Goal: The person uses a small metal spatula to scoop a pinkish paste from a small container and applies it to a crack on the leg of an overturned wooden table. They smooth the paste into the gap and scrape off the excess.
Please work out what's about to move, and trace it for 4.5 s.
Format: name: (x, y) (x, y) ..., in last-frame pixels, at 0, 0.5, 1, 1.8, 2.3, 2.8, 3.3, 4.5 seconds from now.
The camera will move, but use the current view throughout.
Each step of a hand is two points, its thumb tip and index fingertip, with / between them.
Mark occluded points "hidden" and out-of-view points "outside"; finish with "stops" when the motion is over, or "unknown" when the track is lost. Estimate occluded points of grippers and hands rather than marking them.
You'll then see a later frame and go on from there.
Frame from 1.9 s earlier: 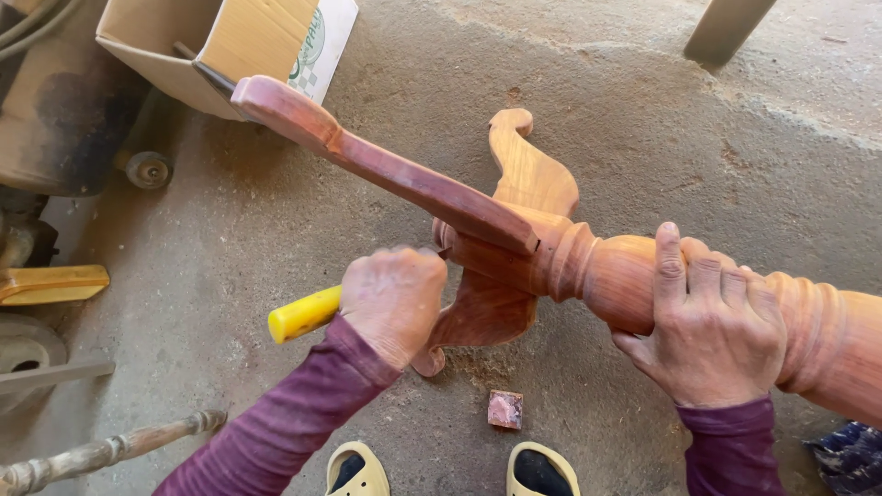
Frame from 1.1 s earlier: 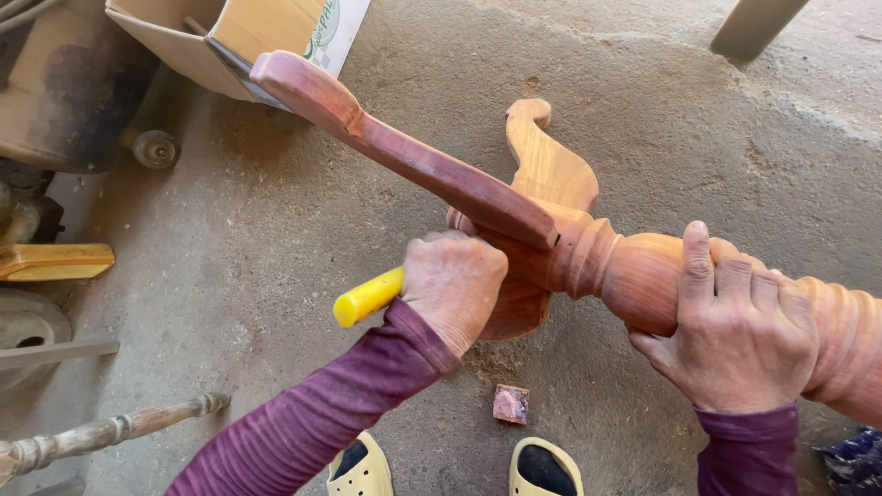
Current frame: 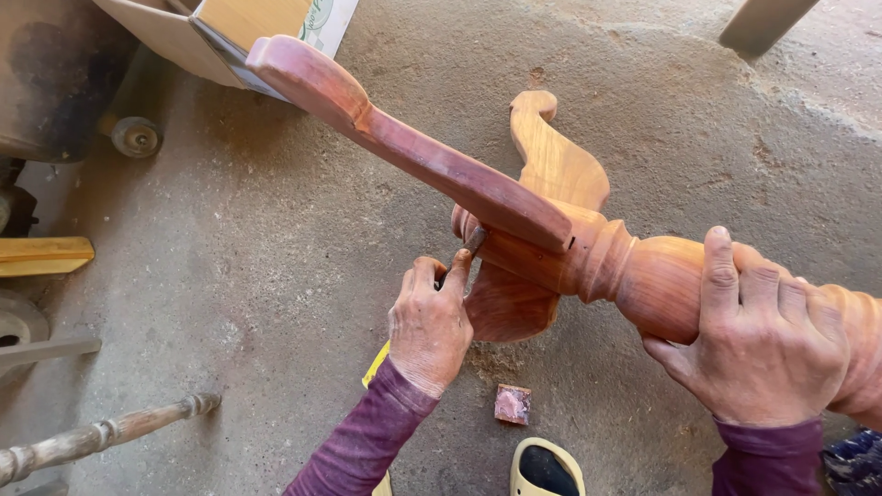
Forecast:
yellow-handled metal spatula: (422, 307) (425, 310) (443, 287) (380, 233) (374, 225) (368, 290) (416, 312) (418, 292)
left hand: (453, 298)/(465, 248) (457, 298)/(467, 248) (450, 302)/(461, 260) (440, 256)/(456, 234) (435, 247)/(448, 227) (418, 301)/(435, 277) (454, 330)/(469, 307) (467, 309)/(480, 289)
right hand: (655, 326)/(720, 231) (654, 323)/(723, 232) (659, 333)/(723, 234) (648, 328)/(715, 232) (650, 331)/(715, 231) (652, 335)/(716, 231) (643, 338)/(704, 229) (634, 322)/(690, 228)

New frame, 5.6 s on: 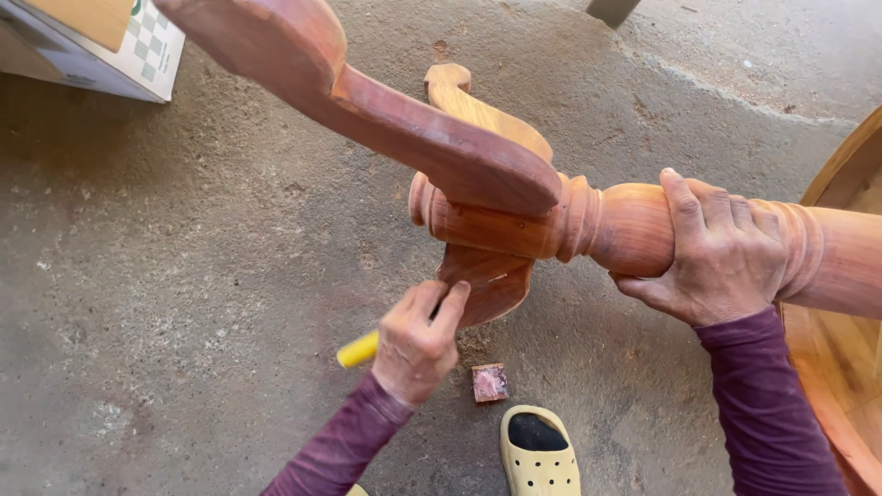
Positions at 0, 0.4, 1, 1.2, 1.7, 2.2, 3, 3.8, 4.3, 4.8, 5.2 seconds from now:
yellow-handled metal spatula: (411, 322) (478, 332) (501, 364) (499, 356) (474, 353) (480, 349) (475, 359) (423, 295) (414, 266) (415, 326) (458, 331)
left hand: (446, 303)/(458, 278) (494, 332)/(488, 304) (526, 320)/(514, 293) (522, 315)/(513, 289) (497, 306)/(488, 283) (508, 307)/(499, 284) (503, 314)/(498, 291) (470, 281)/(476, 265) (466, 262)/(463, 257) (460, 296)/(452, 290) (489, 318)/(478, 294)

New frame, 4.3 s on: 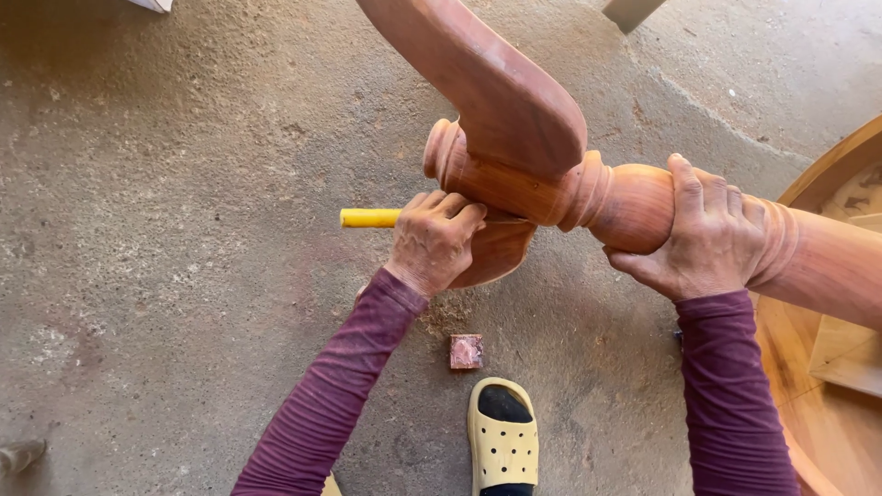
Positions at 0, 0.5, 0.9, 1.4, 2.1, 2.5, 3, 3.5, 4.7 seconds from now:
yellow-handled metal spatula: (427, 218) (420, 277) (461, 287) (469, 299) (447, 282) (428, 274) (428, 272) (437, 271) (413, 279)
left hand: (478, 221)/(477, 215) (467, 253)/(460, 247) (493, 277)/(485, 254) (498, 276)/(491, 256) (488, 254)/(489, 239) (477, 248)/(475, 233) (466, 269)/(484, 238) (475, 259)/(493, 235) (441, 279)/(438, 251)

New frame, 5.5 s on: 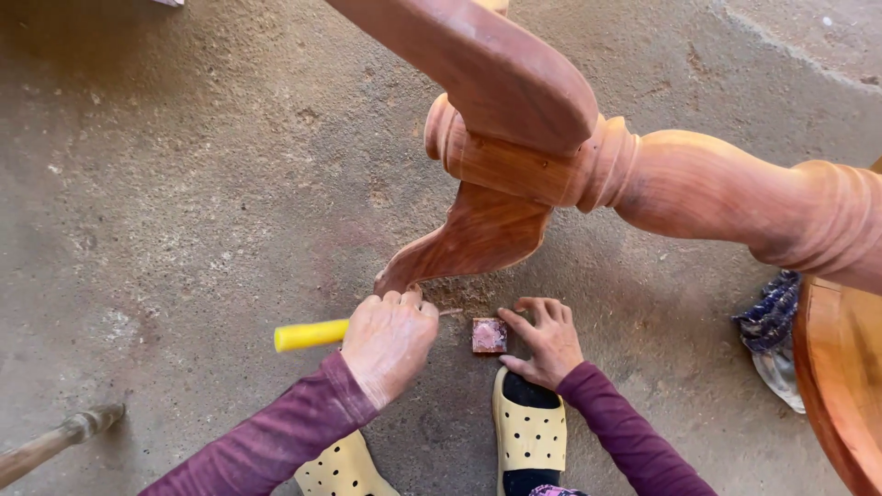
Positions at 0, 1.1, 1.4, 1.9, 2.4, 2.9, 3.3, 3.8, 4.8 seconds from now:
yellow-handled metal spatula: (364, 328) (314, 333) (310, 321) (320, 319) (308, 331) (374, 343) (422, 370) (355, 351) (419, 346)
small wooden block with pink paste: (489, 336) (484, 296) (477, 308) (469, 313) (473, 303) (486, 301) (493, 310) (520, 296) (510, 306)
left hand: (411, 336)/(412, 326) (390, 337)/(382, 327) (388, 339)/(376, 323) (391, 337)/(368, 327) (382, 320)/(372, 325) (411, 337)/(410, 292) (445, 358)/(438, 311) (391, 351)/(417, 295) (460, 343)/(469, 308)
right hand: (506, 358)/(505, 310) (494, 330)/(499, 269) (487, 344)/(496, 278) (477, 350)/(486, 288) (477, 341)/(490, 279) (503, 330)/(489, 273) (515, 341)/(495, 282) (520, 336)/(540, 270) (529, 338)/(514, 280)

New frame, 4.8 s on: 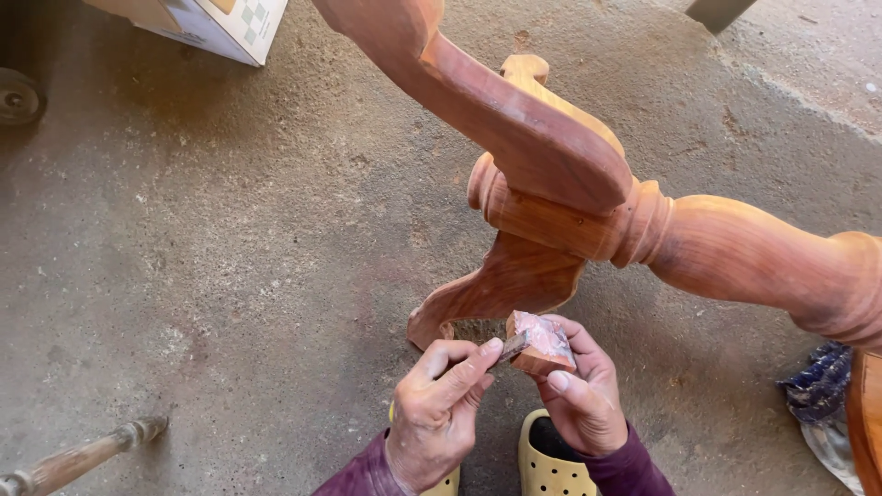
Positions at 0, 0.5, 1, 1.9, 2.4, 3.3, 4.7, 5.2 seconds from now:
yellow-handled metal spatula: (452, 378) (467, 401) (468, 406) (465, 395) (463, 400) (458, 411) (453, 396) (453, 395)
small wooden block with pink paste: (540, 343) (549, 360) (555, 358) (540, 350) (539, 357) (544, 346) (535, 347) (526, 353)
left hand: (490, 377)/(499, 344) (499, 403)/(509, 372) (492, 408)/(505, 378) (476, 387)/(482, 347) (495, 392)/(497, 351) (482, 403)/(486, 364) (472, 388)/(478, 350) (487, 390)/(490, 349)
right hand: (558, 376)/(544, 318) (572, 387)/(547, 334) (577, 387)/(555, 331) (555, 383)/(546, 329) (555, 391)/(536, 332) (567, 376)/(550, 323) (556, 375)/(537, 324) (546, 382)/(527, 329)

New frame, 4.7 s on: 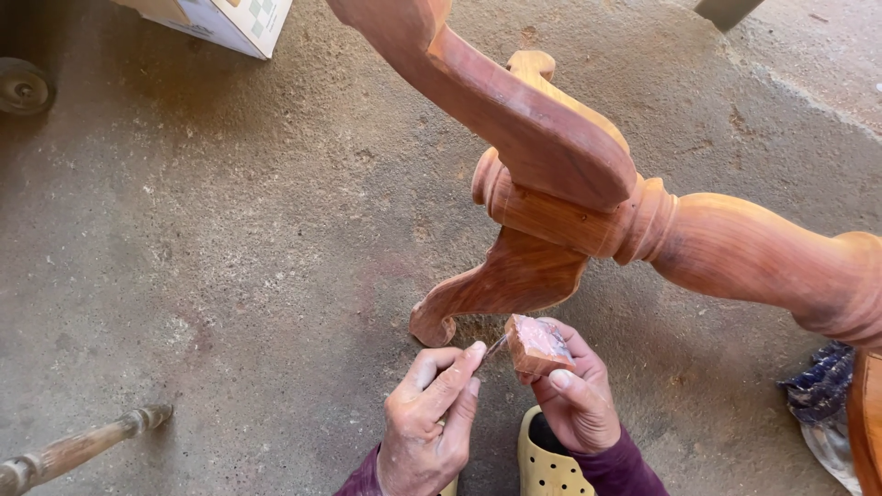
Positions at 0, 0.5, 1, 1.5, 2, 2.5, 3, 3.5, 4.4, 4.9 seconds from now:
yellow-handled metal spatula: (455, 393) (456, 392) (458, 395) (413, 385) (403, 377) (374, 378) (368, 353) (390, 361) (391, 373) (382, 358)
left hand: (474, 385)/(481, 347) (489, 387)/(494, 347) (486, 399)/(498, 361) (444, 389)/(475, 353) (430, 398)/(476, 353) (422, 382)/(451, 340) (428, 368)/(448, 318) (454, 367)/(467, 322) (456, 380)/(468, 335) (451, 375)/(444, 356)
right hand: (559, 374)/(542, 322) (549, 381)/(532, 327) (562, 379)/(539, 327) (559, 377)/(542, 322) (557, 390)/(536, 329) (554, 388)/(561, 320) (554, 386)/(561, 322) (566, 379)/(550, 324) (554, 374)/(550, 322) (535, 383)/(549, 323)

